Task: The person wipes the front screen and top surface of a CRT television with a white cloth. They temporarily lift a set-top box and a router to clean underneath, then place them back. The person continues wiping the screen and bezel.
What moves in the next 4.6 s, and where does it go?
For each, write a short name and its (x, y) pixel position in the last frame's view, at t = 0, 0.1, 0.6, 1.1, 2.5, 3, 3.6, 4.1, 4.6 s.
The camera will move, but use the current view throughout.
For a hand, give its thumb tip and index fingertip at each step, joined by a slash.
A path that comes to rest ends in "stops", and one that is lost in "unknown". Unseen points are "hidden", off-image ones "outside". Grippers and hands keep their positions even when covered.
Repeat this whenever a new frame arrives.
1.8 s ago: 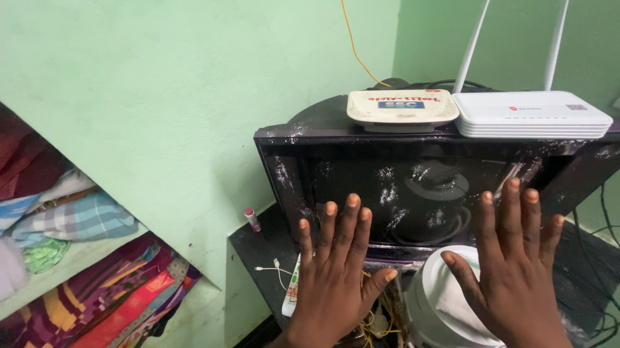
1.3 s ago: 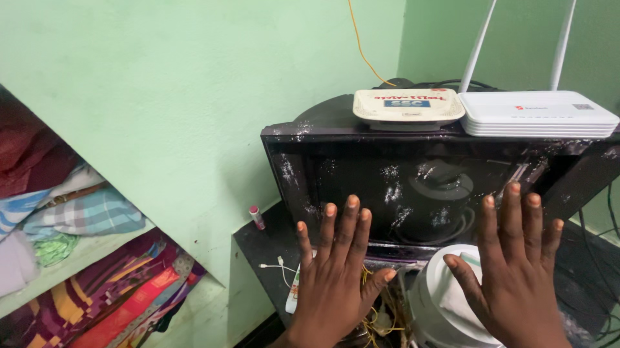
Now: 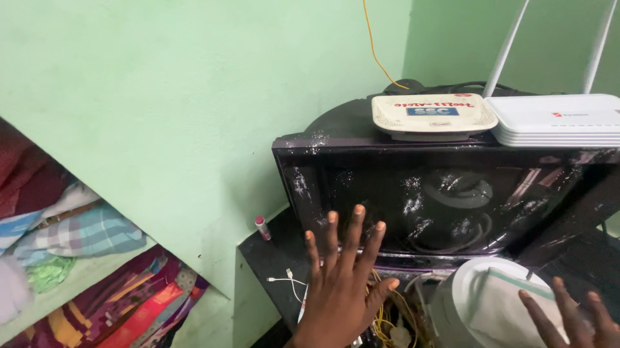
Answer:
white cloth with green stripe: (510, 311) (510, 311) (484, 307) (469, 302) (212, 158) (200, 184) (250, 166) (215, 179) (216, 184)
left hand: (396, 280)/(376, 225) (394, 281)/(377, 226) (364, 277)/(355, 226) (338, 274)/(333, 227) (293, 177)/(238, 142) (250, 190)/(242, 147) (247, 168)/(268, 139) (236, 171)/(260, 142) (239, 172)/(260, 141)
right hand: (530, 326)/(527, 293) (510, 323)/(504, 288) (488, 326)/(497, 282) (491, 320)/(503, 296) (273, 175)/(254, 150) (280, 212)/(270, 205) (321, 169)/(313, 158) (266, 183)/(252, 162) (283, 173)/(273, 159)

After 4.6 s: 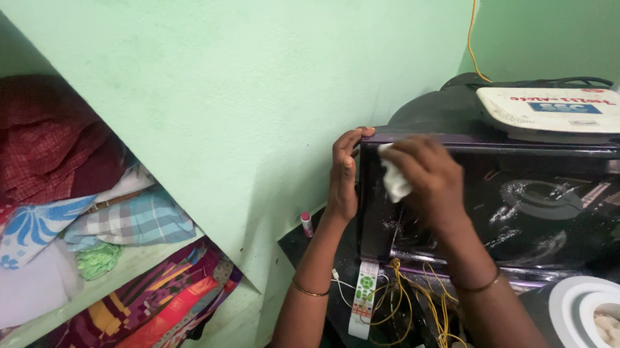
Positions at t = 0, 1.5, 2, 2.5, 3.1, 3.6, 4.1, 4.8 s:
white cloth with green stripe: (394, 178) (371, 212) (382, 165) (386, 164) (429, 172) (454, 176) (420, 173) (388, 185)
left hand: (345, 162)/(359, 129) (342, 181)/(319, 138) (329, 201)/(346, 168) (345, 178)/(353, 142) (364, 167)/(379, 140) (356, 160)/(381, 142) (354, 161)/(382, 144) (341, 150)/(379, 134)
right hand: (391, 166)/(386, 150) (381, 211)/(340, 194) (381, 197)/(348, 174) (384, 196)/(374, 188) (412, 200)/(406, 193) (434, 194)/(444, 186) (434, 191)/(439, 178) (387, 198)/(380, 174)

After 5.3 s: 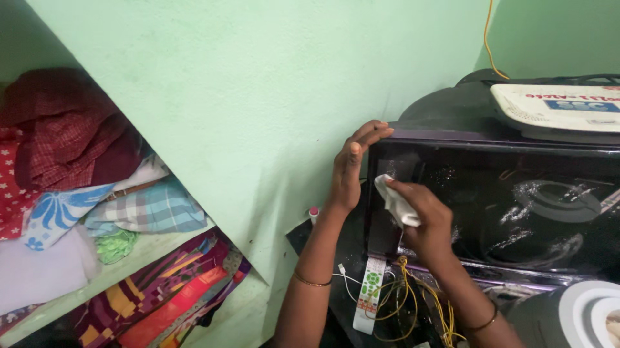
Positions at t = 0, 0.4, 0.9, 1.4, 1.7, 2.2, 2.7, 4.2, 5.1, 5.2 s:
white cloth with green stripe: (395, 201) (418, 197) (411, 197) (391, 206) (387, 202) (387, 207) (419, 169) (498, 171) (550, 192) (604, 190)
left hand: (350, 148)/(387, 133) (349, 148)/(385, 134) (352, 148)/(387, 134) (354, 148)/(388, 134) (354, 149)/(388, 135) (355, 148)/(389, 135) (352, 148)/(386, 134) (359, 149)/(387, 136) (370, 152)/(388, 136) (369, 151)/(388, 136)
right hand: (405, 211)/(398, 185) (403, 206)/(404, 187) (404, 191)/(405, 177) (392, 208)/(390, 185) (396, 203)/(389, 179) (395, 209)/(390, 181) (411, 178)/(410, 156) (472, 181)/(472, 160) (559, 186)/(555, 184) (583, 183)/(580, 180)

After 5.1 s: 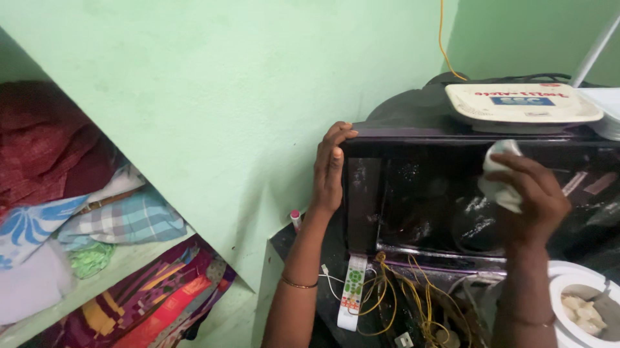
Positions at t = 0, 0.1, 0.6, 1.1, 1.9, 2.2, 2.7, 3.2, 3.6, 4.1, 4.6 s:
white cloth with green stripe: (501, 176) (546, 170) (578, 165) (588, 165) (577, 170) (533, 163) (586, 178) (589, 175) (593, 169) (567, 165) (471, 186)
right hand: (509, 170)/(505, 169) (529, 166)/(525, 163) (555, 171)/(564, 165) (564, 168)/(581, 162) (575, 161)/(581, 154) (540, 149)/(540, 147) (580, 153)/(590, 154) (583, 168)/(588, 163) (574, 159)/(590, 152) (565, 153)/(574, 147) (470, 175)/(480, 164)

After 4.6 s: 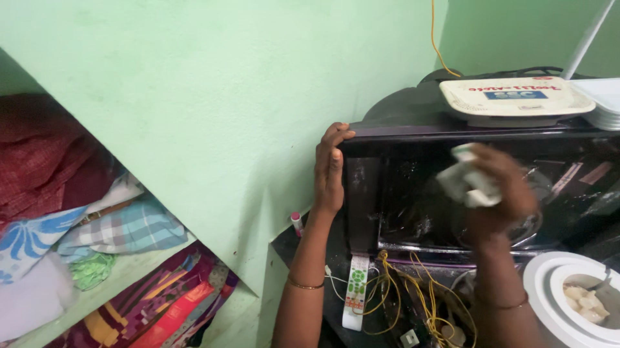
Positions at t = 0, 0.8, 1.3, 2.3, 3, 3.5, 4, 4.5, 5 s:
white cloth with green stripe: (469, 180) (384, 205) (408, 208) (535, 181) (591, 179) (478, 161) (566, 107) (531, 81) (495, 79)
left hand: (334, 152)/(352, 134) (334, 152)/(352, 134) (333, 151)/(351, 133) (337, 151)/(351, 132) (345, 151)/(352, 129) (364, 143)/(358, 133) (484, 95)/(436, 60) (480, 128)/(434, 76) (471, 139)/(435, 70)
right hand: (467, 169)/(476, 157) (372, 204)/(366, 197) (396, 225)/(386, 208) (506, 182)/(528, 166) (574, 177)/(582, 166) (492, 168)/(484, 140) (569, 113)/(551, 77) (549, 88)/(521, 71) (510, 88)/(481, 71)

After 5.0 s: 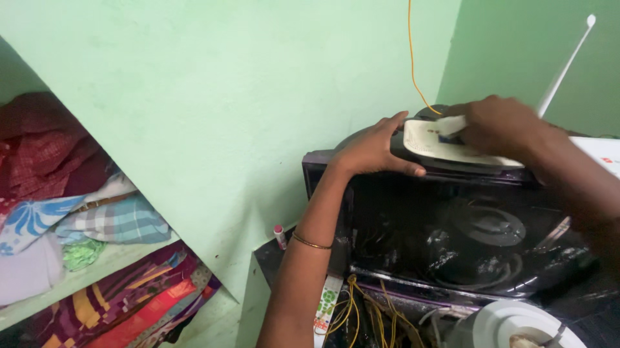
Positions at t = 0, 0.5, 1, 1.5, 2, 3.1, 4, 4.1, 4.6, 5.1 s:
white cloth with green stripe: (451, 126) (494, 114) (436, 140) (466, 175) (479, 145) (417, 118) (484, 128) (483, 139) (436, 130) (562, 82)
cream set-top box: (455, 147) (465, 150) (476, 158) (446, 134) (445, 143) (445, 143) (457, 144) (456, 145) (468, 136) (453, 132)
left hand: (420, 178)/(402, 110) (418, 179)/(413, 107) (416, 179)/(406, 93) (415, 141)/(413, 107) (400, 116)/(409, 109) (388, 105)/(376, 88) (422, 174)/(418, 120) (426, 179)/(427, 118) (423, 150)/(428, 132) (427, 145)/(426, 121)
right hand: (462, 135)/(441, 116) (516, 115)/(474, 108) (445, 143)/(417, 135) (477, 168)/(452, 142) (486, 127)/(486, 90) (443, 117)/(427, 107) (509, 145)/(498, 126) (511, 160)/(501, 136) (468, 162)/(443, 134) (544, 106)/(543, 94)

